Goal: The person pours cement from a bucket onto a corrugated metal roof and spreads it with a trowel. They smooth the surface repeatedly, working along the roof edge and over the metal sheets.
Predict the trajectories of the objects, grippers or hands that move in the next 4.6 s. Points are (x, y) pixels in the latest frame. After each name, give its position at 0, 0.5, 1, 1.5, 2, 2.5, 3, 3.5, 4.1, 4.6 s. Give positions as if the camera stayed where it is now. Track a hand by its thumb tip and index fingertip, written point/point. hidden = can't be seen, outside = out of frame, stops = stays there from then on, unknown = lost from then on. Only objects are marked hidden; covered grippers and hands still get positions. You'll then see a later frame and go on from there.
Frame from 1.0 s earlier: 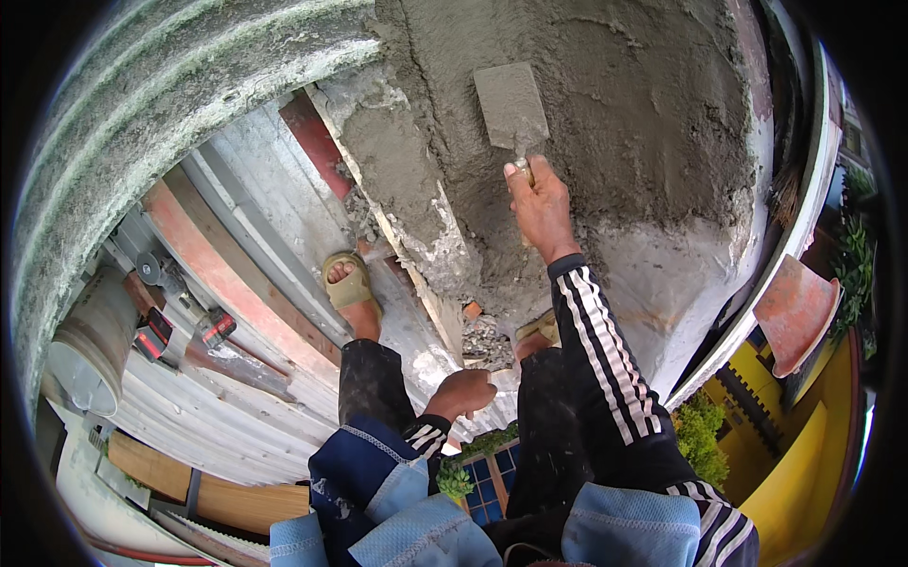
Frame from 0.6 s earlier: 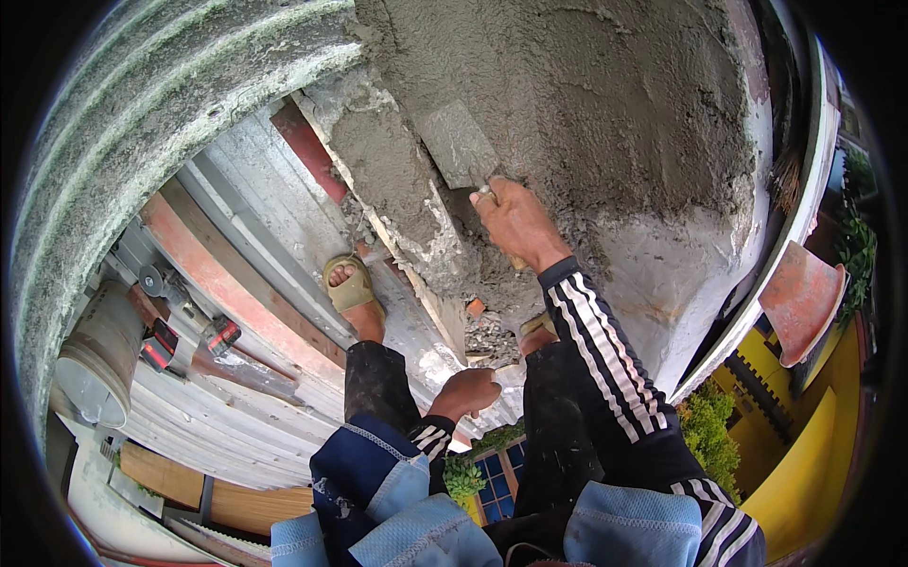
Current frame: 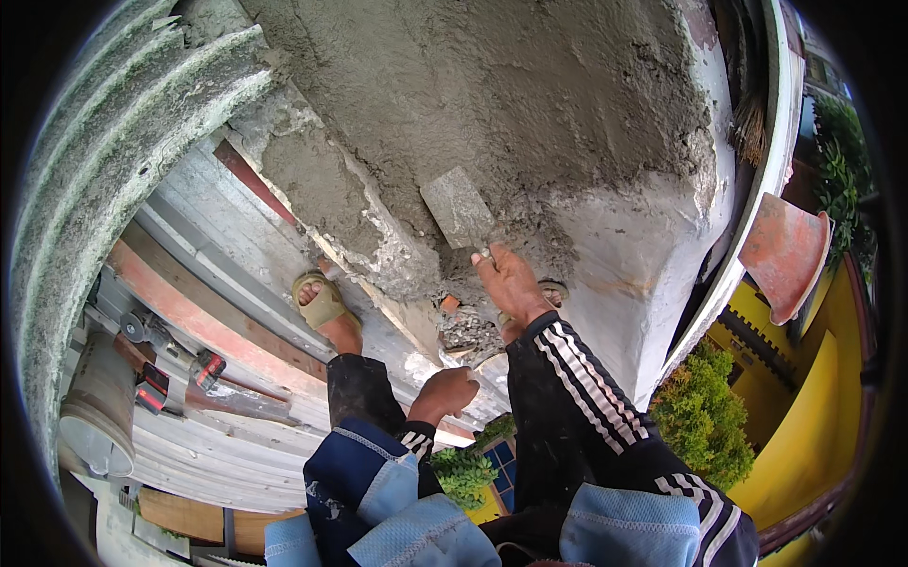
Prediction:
square metal trowel with wooden handle: (464, 221) (446, 230) (455, 229) (480, 247) (462, 199) (588, 216) (779, 164) (756, 158) (855, 214) hidden
left hand: (472, 384)/(468, 391) (473, 389)/(468, 394) (474, 388)/(470, 392) (473, 388)/(469, 392) (475, 387)/(472, 391) (434, 344)/(443, 328) unknown
right hand: (478, 254)/(490, 257) (463, 266)/(476, 263) (471, 267)/(486, 262) (493, 277)/(506, 270) (476, 240)/(493, 236) (567, 320)/(586, 292) (759, 190)/(761, 195) (745, 171)/(747, 174) (832, 256)/(844, 236) unknown

